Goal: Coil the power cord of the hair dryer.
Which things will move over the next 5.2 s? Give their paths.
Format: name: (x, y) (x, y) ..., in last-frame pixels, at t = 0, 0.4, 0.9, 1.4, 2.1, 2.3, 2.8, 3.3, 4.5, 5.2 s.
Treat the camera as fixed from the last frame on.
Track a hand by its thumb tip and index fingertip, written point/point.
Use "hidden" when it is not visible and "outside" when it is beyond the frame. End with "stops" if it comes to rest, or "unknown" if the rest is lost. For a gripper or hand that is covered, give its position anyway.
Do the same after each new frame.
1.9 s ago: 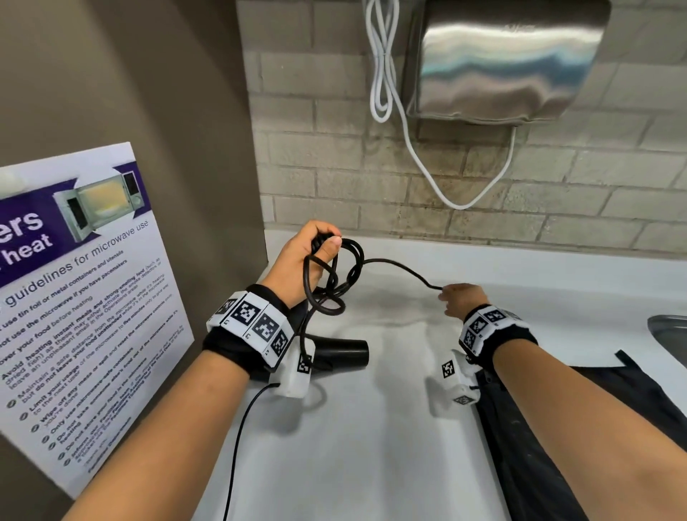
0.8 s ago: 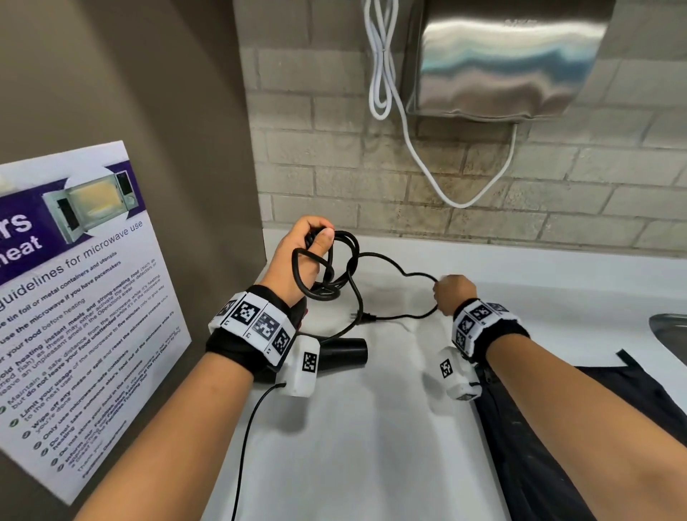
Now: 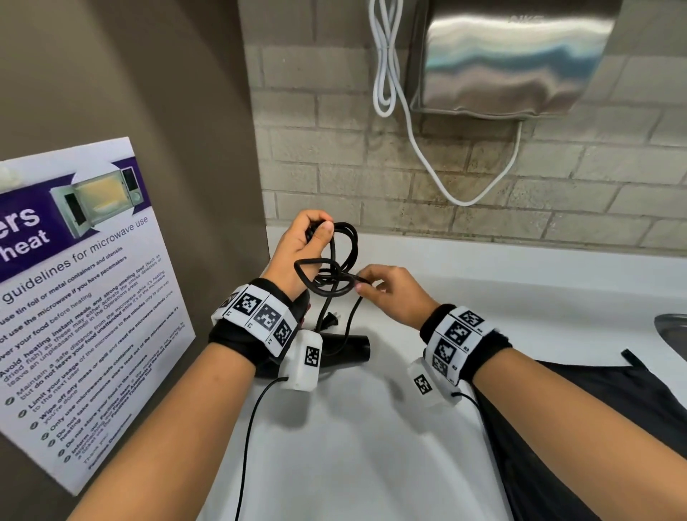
black power cord: (332, 265) (333, 268) (333, 268) (337, 266) (339, 269) (338, 268) (332, 271) (344, 273) stops
left hand: (328, 220)/(334, 221) (333, 228)/(340, 227) (327, 225)/(334, 225) (325, 223)/(334, 224) (327, 220)/(332, 224) (329, 219)/(333, 225) (332, 224)/(337, 227) (321, 225)/(332, 230) (342, 230)/(340, 236) (337, 232)/(340, 239)
right hand: (356, 285)/(352, 287) (342, 252)/(357, 235) (357, 258)/(366, 266) (447, 257)/(439, 261) (444, 304)/(448, 276) (384, 287)/(365, 255) (340, 296)/(327, 272) (406, 255)/(400, 256) (365, 267)/(348, 267) (359, 281)/(364, 288)

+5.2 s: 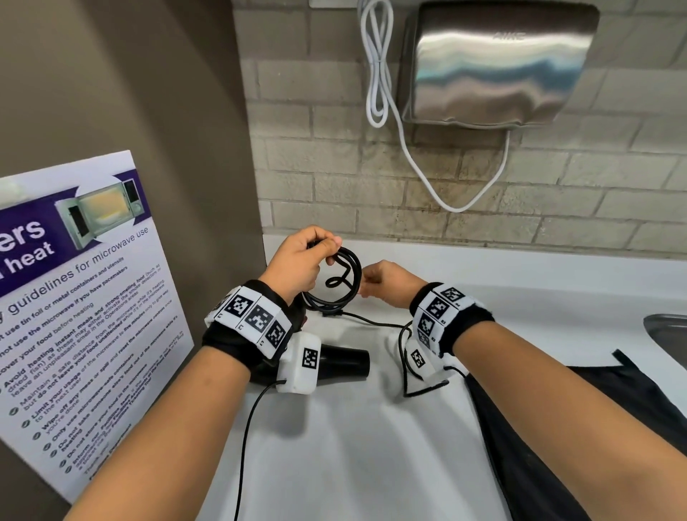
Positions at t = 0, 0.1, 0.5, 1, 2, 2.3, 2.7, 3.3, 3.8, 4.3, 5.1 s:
black power cord: (338, 283) (337, 282) (338, 283) (337, 287) (345, 278) (349, 279) (343, 283) (352, 288) (349, 289) (354, 284) (350, 289)
black hair dryer: (323, 362) (322, 362) (323, 363) (321, 360) (319, 357) (324, 352) (325, 351) (325, 352) (328, 348) (327, 353) (328, 355)
left hand: (334, 240)/(337, 246) (333, 238)/(336, 245) (331, 239)/(331, 247) (336, 243)/(337, 250) (339, 239)/(348, 247) (340, 234)/(354, 235) (339, 230)/(349, 240) (349, 247)/(353, 247) (350, 250)/(356, 252) (347, 242)/(354, 244) (347, 247)/(354, 253)
right hand: (356, 287)/(361, 294) (355, 288)/(359, 295) (361, 294)/(349, 280) (349, 284)/(343, 285) (359, 215)/(362, 226) (370, 236)/(375, 259) (347, 262)/(347, 274) (387, 315)/(380, 319) (362, 318)/(367, 319) (394, 253)/(383, 259) (343, 265)/(363, 251)

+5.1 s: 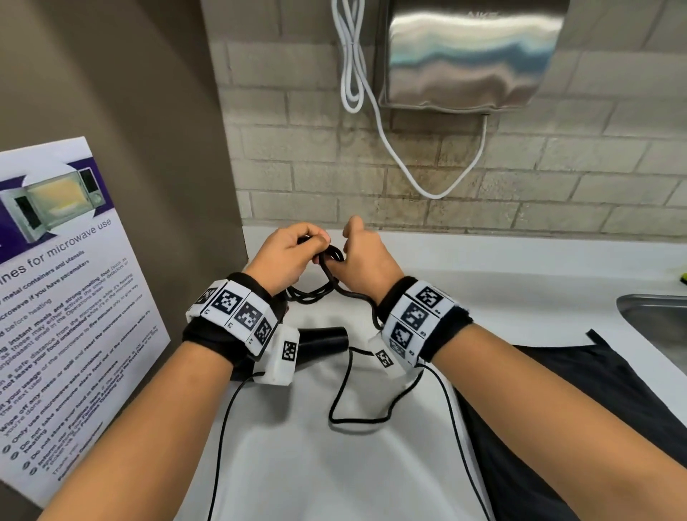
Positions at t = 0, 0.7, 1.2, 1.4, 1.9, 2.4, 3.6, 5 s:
left hand: (321, 235)/(329, 241) (321, 238)/(328, 239) (318, 238)/(325, 238) (315, 233)/(322, 232) (315, 230)/(323, 230) (311, 229)/(319, 231) (316, 233)/(325, 242) (307, 232)/(320, 242)
right hand: (320, 254)/(340, 239) (366, 242)/(361, 239) (448, 289)/(449, 293) (399, 286)/(401, 277) (349, 261)/(331, 259) (339, 267)/(332, 270) (338, 245)/(331, 250) (440, 313)/(440, 315)

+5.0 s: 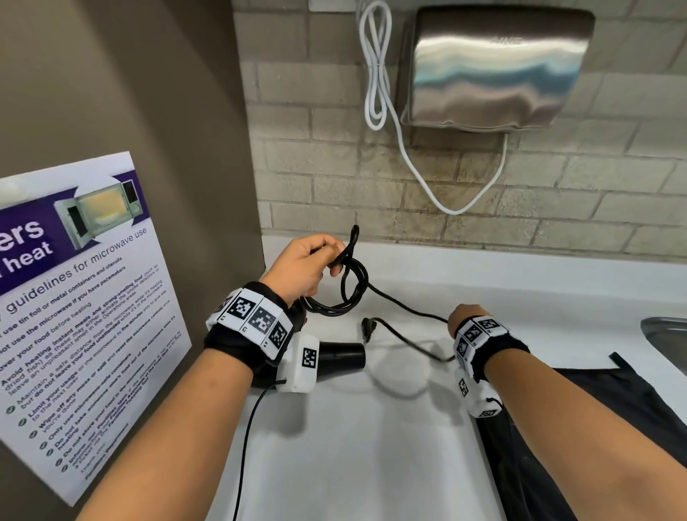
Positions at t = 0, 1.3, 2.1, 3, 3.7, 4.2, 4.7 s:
black power cord: (347, 286) (345, 287) (341, 289) (341, 292) (342, 288) (346, 277) (346, 271)
left hand: (330, 245)/(343, 255) (334, 253)/(343, 264) (333, 244)/(340, 257) (343, 258)/(347, 260) (347, 252)/(350, 259) (354, 261)/(361, 260) (338, 244)/(348, 236)
right hand: (457, 329)/(457, 331) (385, 252)/(383, 257) (396, 297)/(370, 271) (381, 283)/(353, 271) (365, 255)/(354, 262) (358, 225)/(350, 231) (365, 234)/(362, 243)

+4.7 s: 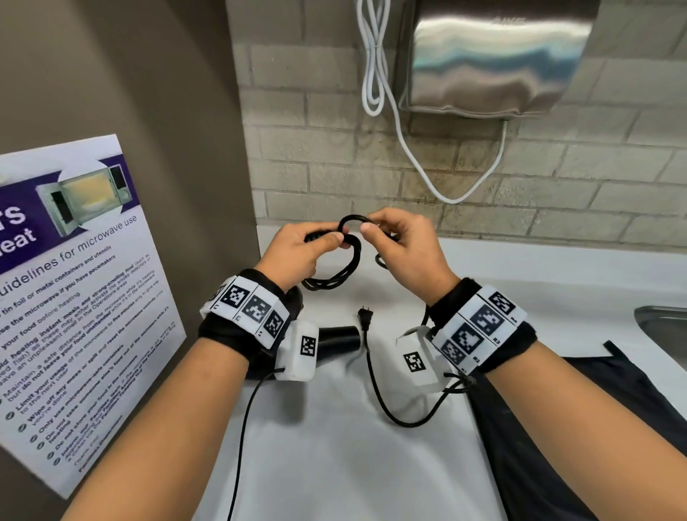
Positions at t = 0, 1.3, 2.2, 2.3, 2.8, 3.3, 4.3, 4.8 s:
black power cord: (343, 260) (363, 269) (376, 275) (378, 275) (370, 274) (359, 271) (354, 266) (357, 261)
left hand: (335, 233)/(345, 225) (343, 233)/(347, 222) (353, 241)/(364, 235) (352, 238)/(361, 234) (341, 226)/(347, 227) (343, 226)/(345, 221) (344, 234)/(345, 219) (337, 227)/(342, 219)
right hand: (363, 222)/(359, 231) (407, 278)/(394, 289) (405, 289)/(396, 286) (408, 274)/(398, 277) (393, 295)/(391, 314) (363, 280)/(373, 304) (425, 257)/(430, 274) (413, 291)/(415, 297)

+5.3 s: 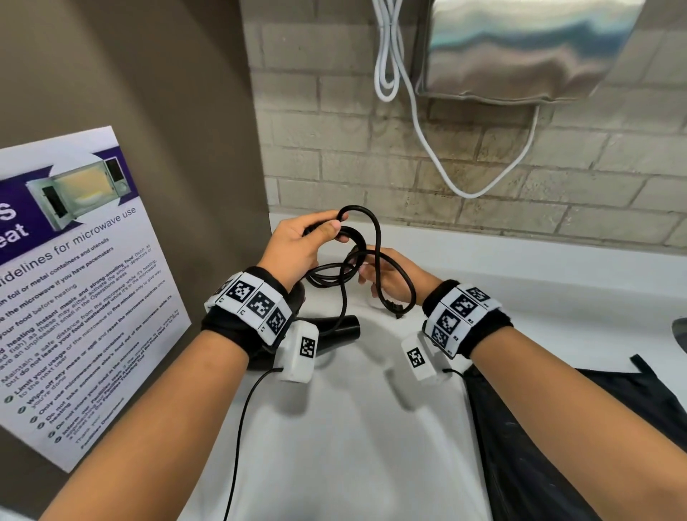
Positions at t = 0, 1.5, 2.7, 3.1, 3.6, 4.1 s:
black power cord: (357, 258) (350, 256) (354, 243) (355, 240) (358, 260) (346, 254)
right hand: (364, 266)/(347, 256) (351, 280)/(339, 273) (342, 265)/(340, 255) (343, 258)/(340, 251) (342, 263)/(372, 238) (371, 256)/(366, 256)

